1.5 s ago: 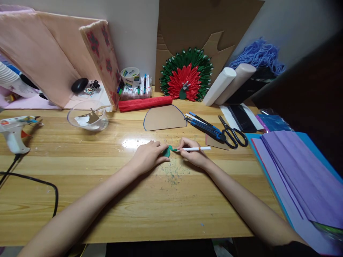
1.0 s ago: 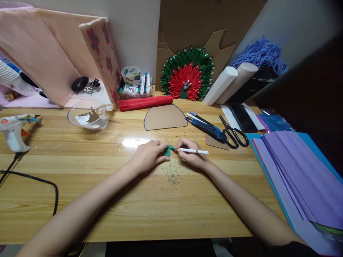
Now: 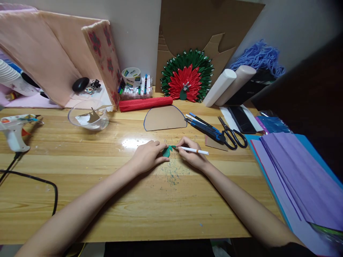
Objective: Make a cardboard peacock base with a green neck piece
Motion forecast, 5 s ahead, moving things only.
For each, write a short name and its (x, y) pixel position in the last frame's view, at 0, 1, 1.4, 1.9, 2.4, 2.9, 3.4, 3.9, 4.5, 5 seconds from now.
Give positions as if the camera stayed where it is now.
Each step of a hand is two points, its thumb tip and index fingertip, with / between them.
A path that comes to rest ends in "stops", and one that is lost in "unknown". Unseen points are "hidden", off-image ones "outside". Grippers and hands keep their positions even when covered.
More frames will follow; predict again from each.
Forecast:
white marker with green tip: (191, 150) (184, 157) (183, 156) (185, 154) (192, 150) (189, 151) (188, 153) (184, 158) (185, 156) (188, 155)
right hand: (178, 149)/(178, 149) (172, 157)/(169, 156) (172, 157)/(169, 156) (172, 156)/(170, 155) (178, 150)/(178, 149) (175, 152)/(175, 152) (175, 152)/(174, 153) (173, 155)/(172, 154) (174, 154)/(173, 154) (175, 153)/(175, 154)

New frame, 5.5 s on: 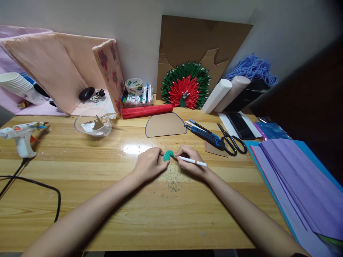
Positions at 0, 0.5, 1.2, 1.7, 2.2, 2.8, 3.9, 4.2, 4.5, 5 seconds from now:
white marker with green tip: (190, 161) (187, 159) (190, 156) (184, 160) (183, 159) (183, 159) (184, 157) stops
right hand: (177, 160)/(177, 161) (175, 158)/(175, 159) (179, 157)/(176, 155) (175, 161)/(172, 159) (175, 160)/(171, 159) (174, 161)/(171, 159) (175, 159)/(172, 158) (175, 159)/(173, 158) (176, 159)/(174, 158) (178, 158)/(176, 157)

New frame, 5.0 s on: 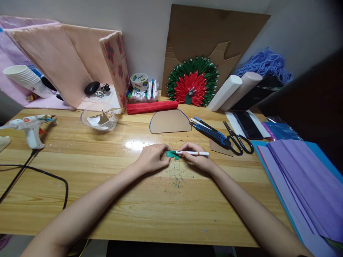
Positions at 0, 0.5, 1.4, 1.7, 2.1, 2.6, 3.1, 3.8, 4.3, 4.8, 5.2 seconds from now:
left hand: (168, 158)/(169, 152) (170, 157)/(167, 152) (169, 155)/(164, 150) (168, 155)/(164, 149) (167, 154)/(165, 149) (172, 155)/(167, 150) (174, 157)/(169, 152) (173, 150)/(172, 159) (175, 153)/(174, 162) (174, 154)/(170, 162) (174, 154)/(171, 162)
right hand: (182, 155)/(180, 154) (185, 148)/(185, 149) (186, 148)/(188, 150) (185, 150)/(186, 151) (187, 145)/(185, 146) (178, 151)/(180, 148) (179, 151)/(182, 149) (179, 154)/(182, 152) (180, 155)/(182, 155) (180, 154)/(186, 160) (181, 154)/(186, 161)

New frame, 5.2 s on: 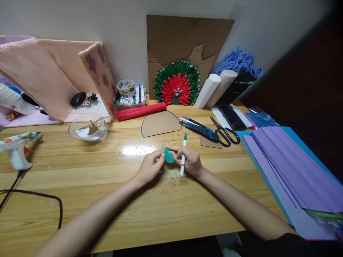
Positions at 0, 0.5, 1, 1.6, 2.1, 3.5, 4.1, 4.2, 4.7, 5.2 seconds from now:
green cardboard neck piece: (169, 156) (168, 156) (169, 155) (168, 155) (163, 152) (163, 152) (162, 155) (163, 155) (163, 157) (167, 153)
white marker with green tip: (183, 155) (184, 155) (185, 154) (185, 154) (187, 152) (183, 159) (175, 149) (175, 148) (176, 146) (186, 145)
semicircular cardboard base: (161, 124) (161, 124) (161, 124) (161, 124) (161, 124) (161, 124) (161, 123) (161, 124) (158, 121) (152, 134)
left hand: (166, 155)/(164, 164) (165, 155)/(163, 164) (165, 156)/(166, 163) (164, 155)/(166, 162) (155, 150)/(157, 155) (164, 157)/(167, 159) (154, 135)/(145, 122) (154, 135)/(145, 122) (150, 131)/(142, 121) (140, 143)/(136, 143)
right hand: (172, 155)/(177, 160) (172, 156)/(178, 161) (172, 155)/(179, 159) (172, 154)/(179, 159) (179, 148)/(175, 146) (180, 157)/(177, 160) (166, 173)/(164, 156) (165, 169)/(164, 154) (166, 165)/(164, 152) (170, 161)/(171, 147)

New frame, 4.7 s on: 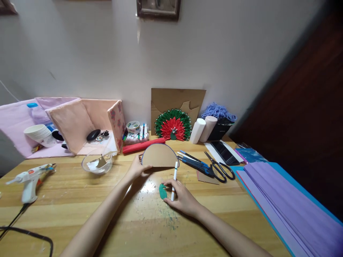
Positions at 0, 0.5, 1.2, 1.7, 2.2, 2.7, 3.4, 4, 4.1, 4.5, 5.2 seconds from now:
white marker with green tip: (175, 181) (183, 179) (177, 178) (177, 178) (176, 178) (177, 179) (177, 180) (177, 179) (177, 179) (185, 174) (181, 171)
semicircular cardboard base: (159, 156) (154, 168) (160, 180) stops
left hand: (152, 164)/(146, 155) (142, 176)/(139, 177) (141, 189)/(136, 194) (140, 187)/(135, 196) (139, 186)/(135, 197) (139, 186)/(135, 197) (138, 187)/(135, 197) (138, 187)/(135, 197) (138, 187)/(135, 197) (138, 187)/(135, 197) (125, 184)/(125, 193)
right hand: (166, 202)/(164, 187) (170, 196)/(170, 181) (166, 197)/(166, 182) (166, 199)/(165, 182) (166, 199)/(165, 183) (166, 200)/(165, 183) (167, 201)/(165, 184) (167, 201)/(165, 184) (167, 201)/(166, 183) (174, 194)/(179, 185) (179, 174)/(178, 175)

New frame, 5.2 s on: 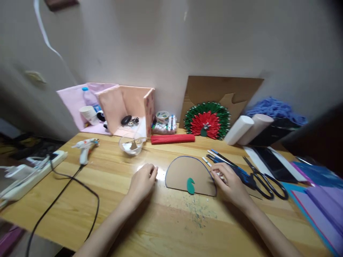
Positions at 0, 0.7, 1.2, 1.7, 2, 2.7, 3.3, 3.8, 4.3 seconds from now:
green cardboard neck piece: (191, 186) (191, 186) (191, 186) (190, 185) (191, 181) (179, 171) stops
white hot glue gun: (86, 149) (83, 151) (125, 163) (233, 176) (235, 182) (210, 197) (207, 196) (207, 195) (209, 194)
left hand: (154, 168)/(153, 176) (85, 160)/(85, 164) (124, 182)/(123, 180) (193, 196)/(191, 188) (192, 186)/(192, 186) (178, 170)/(177, 171) stops
right hand: (212, 173)/(209, 173) (126, 162)/(127, 164) (111, 175)/(115, 166) (223, 180)/(215, 187) (225, 187)/(216, 193) (203, 205)/(201, 210) (201, 205)/(203, 213) (202, 204)/(204, 216) (204, 202)/(207, 215)

